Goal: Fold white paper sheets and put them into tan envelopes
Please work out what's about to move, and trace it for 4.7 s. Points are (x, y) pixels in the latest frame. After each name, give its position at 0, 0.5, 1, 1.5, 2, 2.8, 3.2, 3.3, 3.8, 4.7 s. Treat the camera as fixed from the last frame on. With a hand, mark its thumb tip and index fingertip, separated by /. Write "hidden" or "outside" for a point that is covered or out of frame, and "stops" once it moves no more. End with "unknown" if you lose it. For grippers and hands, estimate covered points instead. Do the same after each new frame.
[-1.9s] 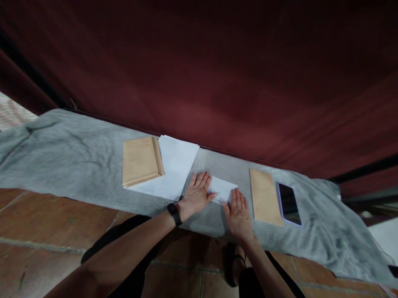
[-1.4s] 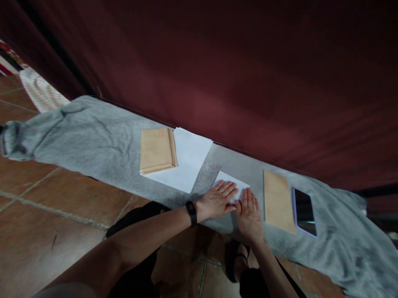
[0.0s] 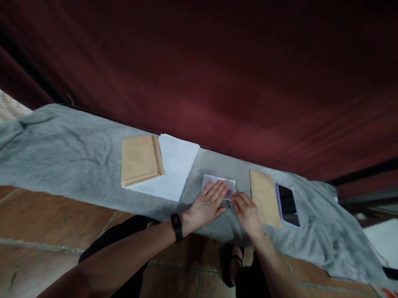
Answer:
left hand: (226, 209)/(227, 190) (222, 202)/(222, 187) (220, 198)/(216, 182) (220, 201)/(216, 183) (216, 202)/(215, 184) (209, 196)/(211, 184) (215, 198)/(219, 186) (215, 198)/(218, 186) (213, 196)/(210, 180) (216, 202)/(217, 187)
right hand: (235, 202)/(229, 200) (227, 198)/(224, 186) (225, 196)/(230, 184) (231, 200)/(234, 187) (232, 202)/(235, 188) (233, 200)/(237, 187) (217, 198)/(219, 185) (217, 197)/(219, 185) (224, 196)/(230, 184) (220, 197)/(224, 184)

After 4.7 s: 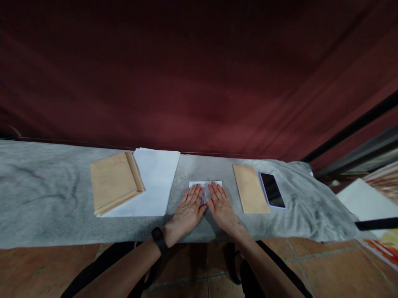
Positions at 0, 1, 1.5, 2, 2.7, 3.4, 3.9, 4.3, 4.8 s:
tan envelope: (113, 180) (113, 180) (113, 180) (113, 180) (113, 180) (113, 180) (108, 176) (102, 180) (169, 172)
left hand: (205, 206)/(204, 191) (201, 207)/(200, 191) (202, 208)/(203, 194) (201, 207)/(199, 191) (197, 203)/(197, 190) (193, 202)/(192, 188) (130, 181)/(108, 174) (109, 183)/(85, 178) (179, 187)/(176, 179)
right hand: (208, 200)/(209, 186) (208, 203)/(209, 189) (210, 203)/(211, 189) (219, 200)/(219, 187) (207, 200)/(206, 187) (206, 199)/(209, 186) (206, 200)/(209, 186) (206, 200)/(209, 187) (198, 193)/(199, 182)

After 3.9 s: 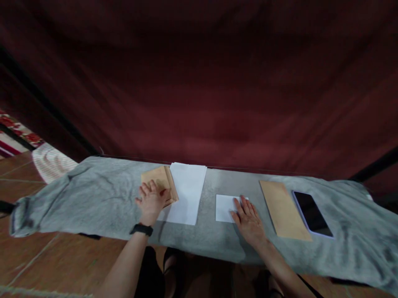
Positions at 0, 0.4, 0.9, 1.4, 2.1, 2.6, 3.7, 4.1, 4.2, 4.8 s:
folded white paper sheet: (233, 209) (233, 209) (233, 209) (233, 209) (233, 209) hidden (232, 208) (247, 195) (246, 195) (246, 188)
tan envelope: (155, 184) (152, 186) (202, 183) (216, 193) (224, 207) (224, 207) (205, 198) (203, 198) (202, 198) (199, 196)
left hand: (169, 189)/(154, 182) (156, 190)/(141, 184) (210, 196)/(207, 190) (217, 201)/(214, 195) (226, 225)/(233, 196) (223, 221)/(233, 196) (204, 211)/(210, 184) (204, 211)/(209, 184) stops
right hand: (233, 214)/(236, 200) (233, 214)/(236, 201) (227, 204)/(226, 194) (236, 206)/(233, 203) (242, 212)/(237, 209) (243, 205)/(240, 205) (247, 207)/(248, 207) (260, 201)/(266, 206) (259, 202)/(265, 206) (262, 198)/(266, 190)

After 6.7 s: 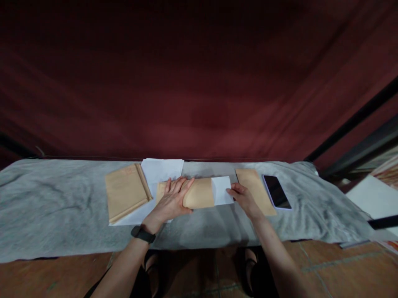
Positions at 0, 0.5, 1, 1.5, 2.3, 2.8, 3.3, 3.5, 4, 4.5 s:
tan envelope: (187, 194) (193, 195) (196, 195) (197, 195) (201, 182) (202, 180) (203, 183) (203, 184) (204, 189) (203, 190)
left hand: (190, 209)/(192, 179) (195, 211)/(197, 180) (198, 211)/(201, 181) (199, 211)/(202, 181) (209, 200)/(207, 196) (206, 198)/(204, 194) (204, 199)/(201, 196) (202, 201)/(199, 198) (198, 200)/(201, 192) (217, 210)/(219, 197)

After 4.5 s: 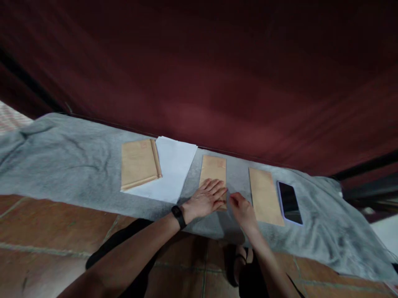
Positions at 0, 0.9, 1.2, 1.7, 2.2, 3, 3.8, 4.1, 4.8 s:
left hand: (223, 204)/(227, 191) (216, 214)/(220, 212) (215, 213)/(219, 211) (209, 216)/(215, 215) (211, 193)/(215, 184) (216, 182)/(218, 171) (219, 188)/(222, 178) (216, 193)/(220, 182) (221, 187)/(224, 176)
right hand: (230, 199)/(228, 199) (206, 178)/(203, 170) (207, 170)/(206, 161) (214, 198)/(208, 187) (215, 206)/(210, 192) (211, 213)/(207, 210) (215, 212)/(211, 211) stops

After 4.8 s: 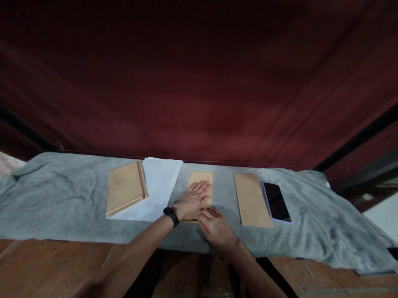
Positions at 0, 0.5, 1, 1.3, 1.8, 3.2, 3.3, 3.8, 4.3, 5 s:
tan envelope: (199, 195) (198, 195) (198, 194) (197, 194) (196, 194) (198, 195) (198, 195) (198, 193) (214, 178) (204, 192)
left hand: (208, 198)/(210, 186) (199, 208)/(202, 197) (197, 216)/(204, 203) (197, 217)/(203, 203) (198, 223)/(204, 222) (185, 221)/(193, 216) (183, 221)/(194, 218) (182, 221)/(196, 215) (182, 193)/(178, 180) (201, 206)/(202, 201)
right hand: (199, 222)/(198, 225) (202, 219)/(199, 220) (203, 221)/(198, 220) (205, 221)/(198, 216) (207, 221)/(203, 220) (197, 237)/(202, 215) (197, 235)/(201, 215) (201, 225)/(201, 213) (221, 200)/(217, 197) (207, 211)/(203, 217)

